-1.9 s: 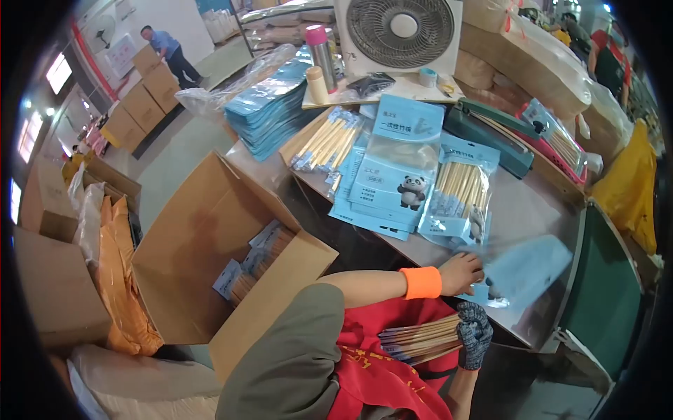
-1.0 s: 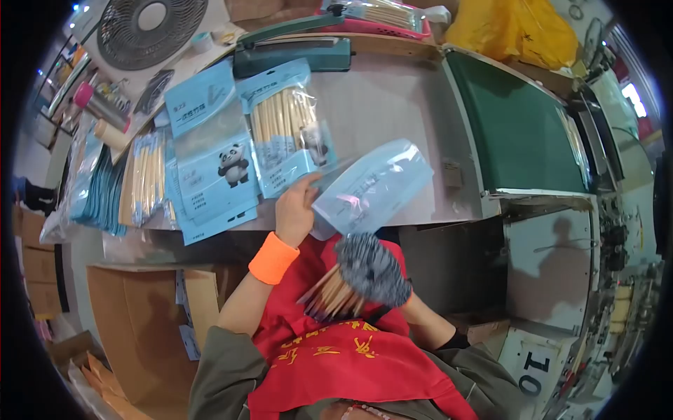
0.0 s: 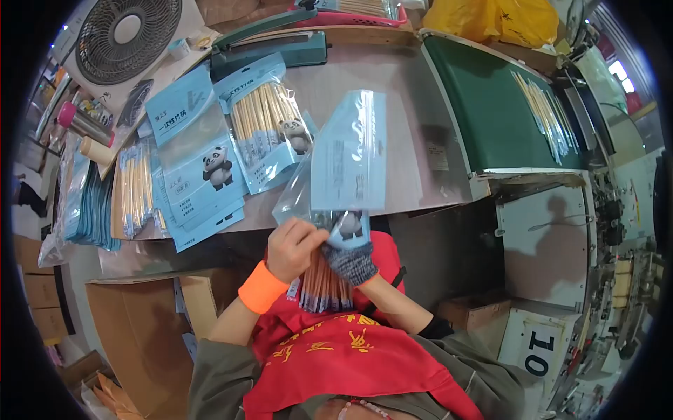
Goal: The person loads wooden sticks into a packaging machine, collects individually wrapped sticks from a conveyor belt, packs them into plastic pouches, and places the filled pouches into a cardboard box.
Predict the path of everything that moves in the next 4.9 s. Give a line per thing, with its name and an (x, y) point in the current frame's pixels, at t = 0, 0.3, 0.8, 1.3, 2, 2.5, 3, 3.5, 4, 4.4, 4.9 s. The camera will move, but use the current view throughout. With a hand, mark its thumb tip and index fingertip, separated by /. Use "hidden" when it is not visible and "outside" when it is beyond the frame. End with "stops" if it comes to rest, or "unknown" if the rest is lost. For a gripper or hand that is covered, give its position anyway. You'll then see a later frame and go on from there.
blue panda plastic pouch: (339, 184) (313, 197) (338, 220) (358, 103) (252, 125) (237, 134) (307, 233) (137, 369) (194, 342) hidden hidden
bundle of wrapped wooden sticks: (324, 278) (325, 276) (338, 256) (354, 82) (251, 121) (236, 132) (303, 227) (131, 364) (198, 340) hidden hidden
blue panda pouch of sticks: (267, 123) (267, 123) (267, 123) (267, 123) (267, 123) (291, 152) (329, 196) (145, 341) (196, 327) hidden hidden
bundle of wrapped wooden sticks: (542, 113) (542, 113) (542, 113) (542, 113) (542, 113) (542, 113) (542, 113) (542, 113) (542, 113) (542, 113) (428, 100)
left hand: (312, 239)/(320, 234) (293, 276)/(295, 261) (305, 280)/(313, 269) (291, 94)/(295, 88) (216, 175)/(224, 160) (245, 201)/(230, 172) (281, 283)/(313, 262) (151, 384)/(148, 364) (216, 348)/(215, 348) (186, 253)/(183, 237) (410, 129)/(400, 104)
right hand: (321, 244)/(322, 232) (360, 295)/(365, 265) (362, 288)/(362, 279) (418, 81)/(413, 75) (320, 122)/(321, 118) (283, 150)/(283, 150) (355, 290)/(357, 260) (201, 387)/(186, 369) (290, 293)/(286, 285) (383, 203)/(390, 185) (422, 131)/(439, 119)

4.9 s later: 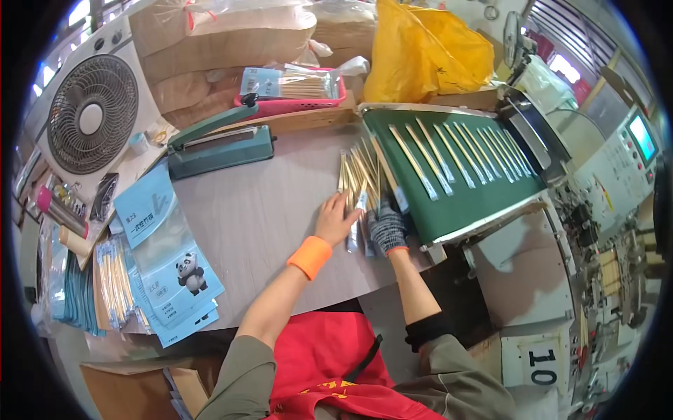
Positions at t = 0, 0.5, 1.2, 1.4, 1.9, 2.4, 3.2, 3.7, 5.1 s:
bundle of wrapped wooden sticks: (365, 194) (281, 241) (275, 245) (279, 241) (276, 244) (275, 243) (283, 241) (286, 238) (294, 245)
left hand: (357, 216)/(345, 193) (296, 282)/(274, 247) (277, 262)/(256, 239) (277, 262)/(255, 239) (277, 262)/(256, 240) (277, 262)/(256, 240) (285, 255)/(265, 232) (276, 252)/(262, 231) (261, 225)/(261, 221)
right hand: (370, 214)/(385, 197) (305, 264)/(302, 249) unknown

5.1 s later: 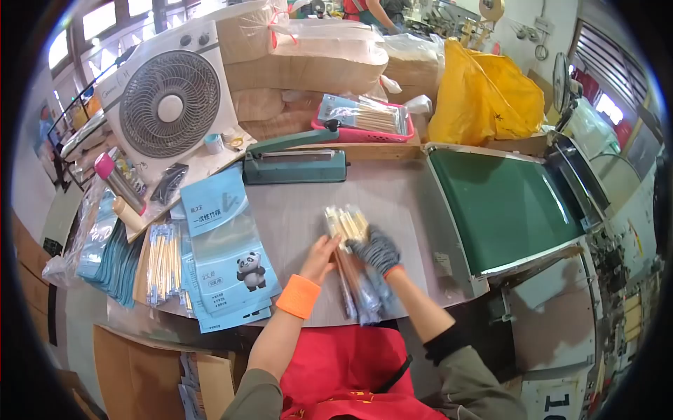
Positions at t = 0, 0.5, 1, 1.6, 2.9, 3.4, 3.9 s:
bundle of wrapped wooden sticks: (355, 262) (341, 354) (346, 367) (346, 366) (339, 357) (337, 259) (349, 256)
blue panda plastic pouch: (228, 239) (228, 239) (228, 239) (259, 256) (335, 325) (341, 265) (336, 254)
left hand: (333, 238)/(331, 235) (340, 355)/(326, 329) (294, 333)/(289, 326) (291, 295)/(288, 295) (317, 380)/(309, 382) (280, 295)/(279, 298) (297, 257)/(297, 240)
right hand: (352, 238)/(369, 229) (349, 348)/(352, 330) (343, 338)/(340, 325) (348, 343)/(344, 330) (375, 376)/(368, 367) (386, 299)/(385, 293) (373, 301)/(377, 280)

